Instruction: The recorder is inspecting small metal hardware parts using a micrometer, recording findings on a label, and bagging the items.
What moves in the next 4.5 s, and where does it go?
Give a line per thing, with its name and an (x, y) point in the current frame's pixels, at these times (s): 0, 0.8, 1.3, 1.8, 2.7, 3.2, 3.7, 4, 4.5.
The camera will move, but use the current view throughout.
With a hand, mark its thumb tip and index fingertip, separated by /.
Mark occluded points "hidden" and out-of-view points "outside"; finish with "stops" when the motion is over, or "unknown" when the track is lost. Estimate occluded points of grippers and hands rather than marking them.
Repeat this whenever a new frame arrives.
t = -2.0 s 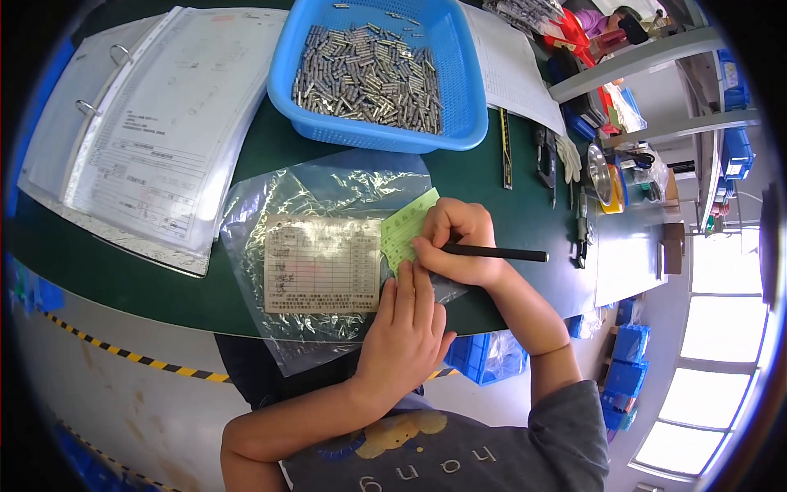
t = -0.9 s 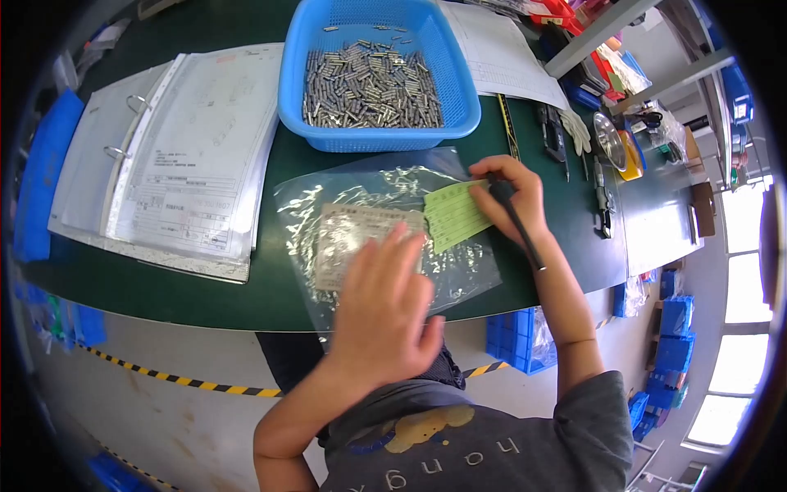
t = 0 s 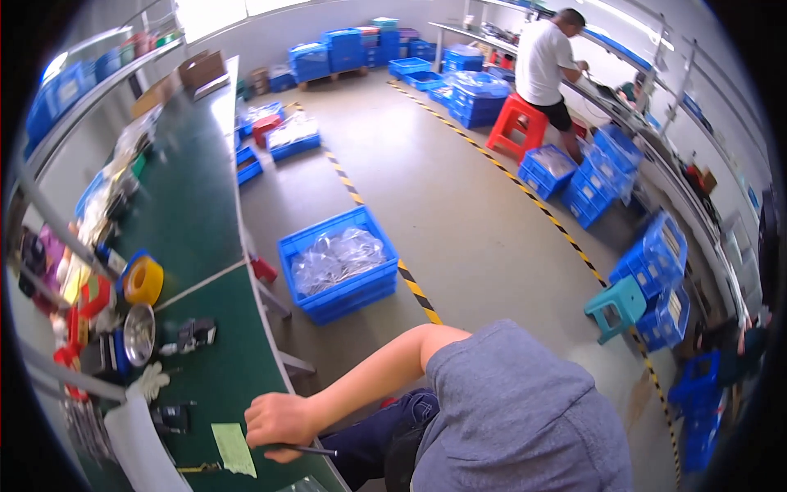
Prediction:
black pen: (299, 449) (299, 413) outside outside outside outside outside outside outside
clear plastic bag: (301, 486) outside outside stops
right hand: (273, 456)/(260, 447) (254, 444)/(250, 445) outside outside outside outside outside outside outside

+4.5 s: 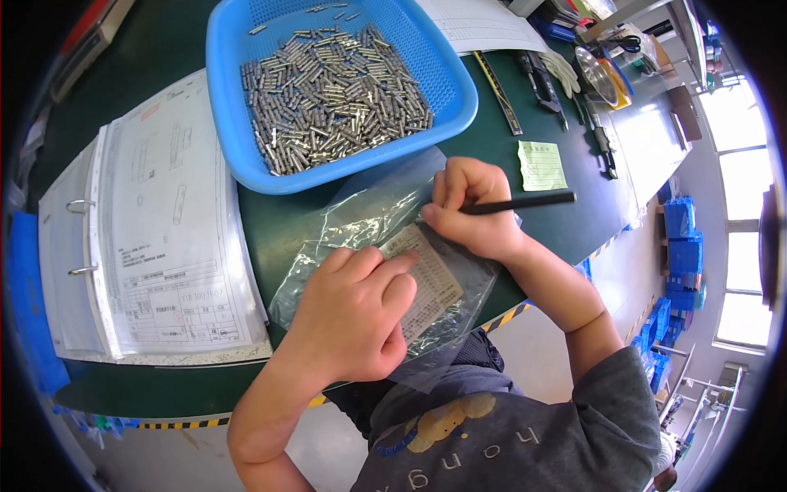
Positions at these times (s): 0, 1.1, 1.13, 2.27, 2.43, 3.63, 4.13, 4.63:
black pen: (510, 204) (528, 224) (525, 228) (498, 320) (482, 329) (465, 343) stops
beige printed record card: (421, 280) (392, 292) stops
left hand: (385, 323)/(395, 295) (357, 365)/(343, 385) (364, 365)/(349, 385) (406, 351)/(402, 329) stops
right hand: (422, 216)/(455, 212) (485, 193)/(476, 202) (475, 203)/(473, 203) (441, 320)/(467, 316) (429, 326)/(457, 324) (418, 324)/(443, 328) stops

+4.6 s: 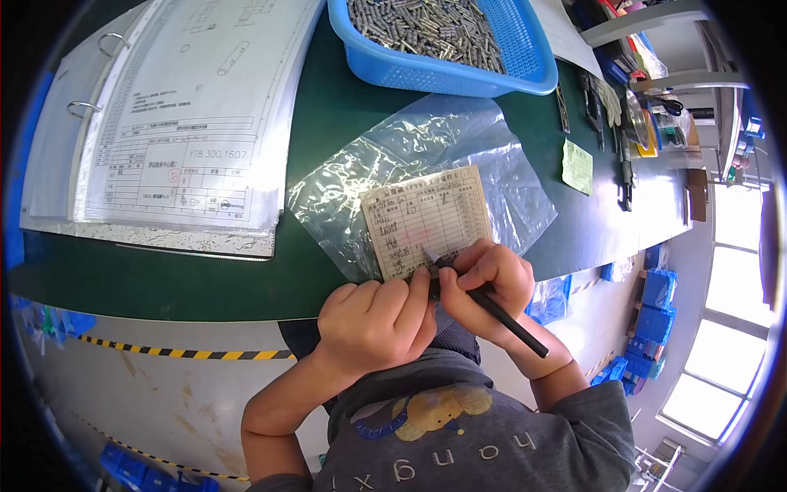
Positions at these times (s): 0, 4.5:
black pen: (488, 305) (520, 274)
right hand: (441, 274)/(471, 282) (469, 254)/(498, 259)

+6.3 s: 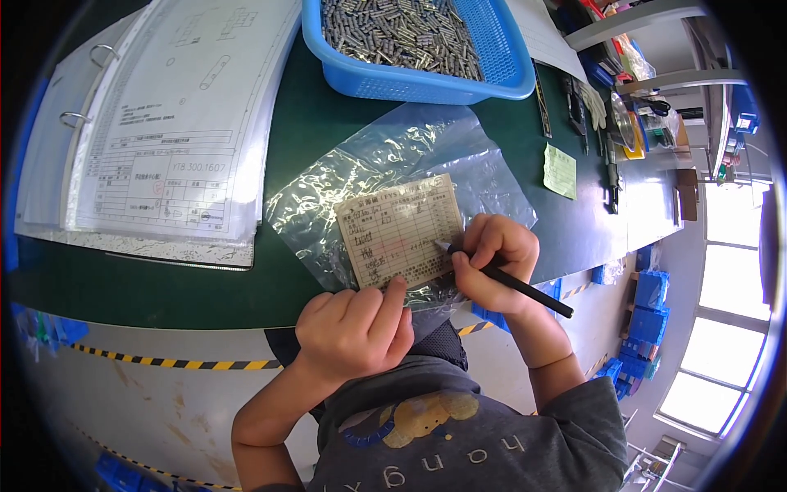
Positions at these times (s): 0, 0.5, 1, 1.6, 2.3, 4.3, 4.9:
black pen: (507, 279) (508, 280) (518, 273) (523, 230) (503, 248) (482, 247) (496, 237)
left hand: (397, 308)/(397, 282) (396, 307)/(397, 281) (395, 309)/(398, 280) (402, 307)/(402, 282) (382, 292)/(348, 199) (380, 299)/(390, 250) (388, 301)/(395, 254)
right hand: (453, 258)/(483, 264) (457, 255)/(486, 262) (470, 246)/(497, 254) (477, 221)/(502, 209) (453, 242)/(481, 237) (436, 249)/(465, 242) (451, 227)/(468, 222)

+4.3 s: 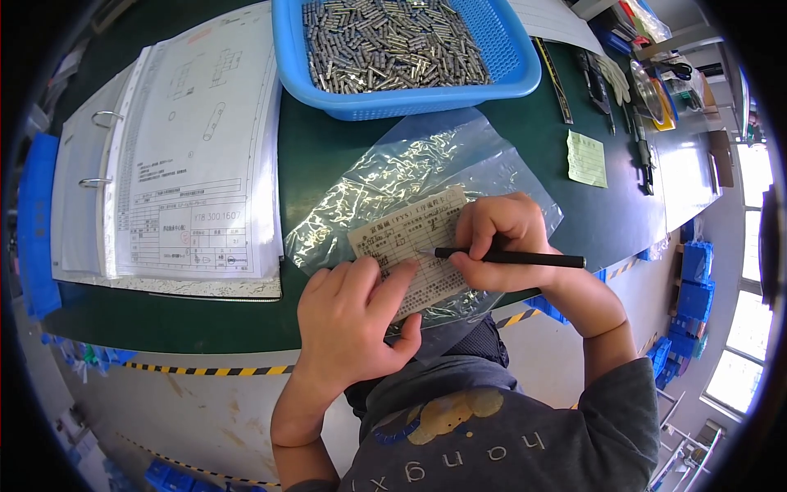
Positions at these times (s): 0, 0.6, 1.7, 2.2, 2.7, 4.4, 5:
black pen: (504, 257) (517, 246) (507, 246) (508, 252) (512, 251) stops
beige printed record card: (412, 250) (428, 256) (411, 251) stops
right hand: (459, 262)/(486, 253) (470, 239)/(488, 232) (454, 249)/(482, 242) (457, 258)/(486, 251) (460, 251)/(487, 247) stops

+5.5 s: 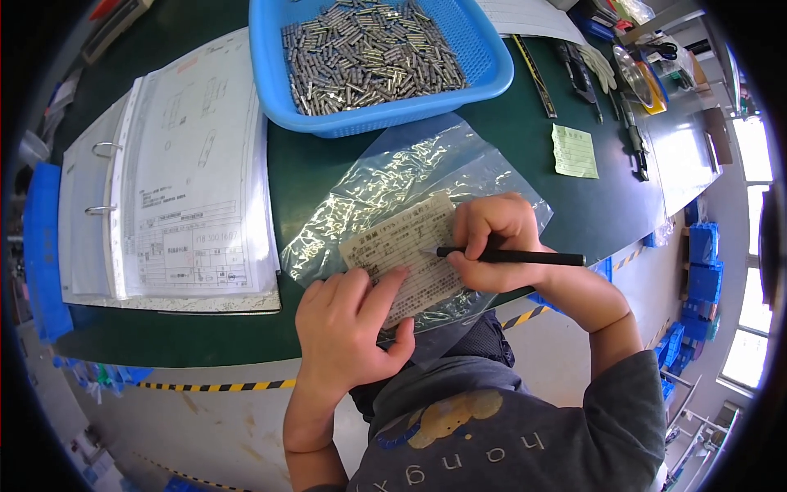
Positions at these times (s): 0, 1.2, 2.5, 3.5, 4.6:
black pen: (507, 256) (511, 246) (525, 223) (539, 338) (682, 101)
left hand: (400, 318)/(402, 274) (410, 315)/(412, 273) (400, 316)/(401, 273) (430, 358)/(419, 349) (288, 306)/(261, 292)
right hand: (455, 259)/(484, 255) (464, 251)/(492, 246) (471, 231)/(500, 222) (585, 312)/(518, 335) (695, 113)/(688, 108)

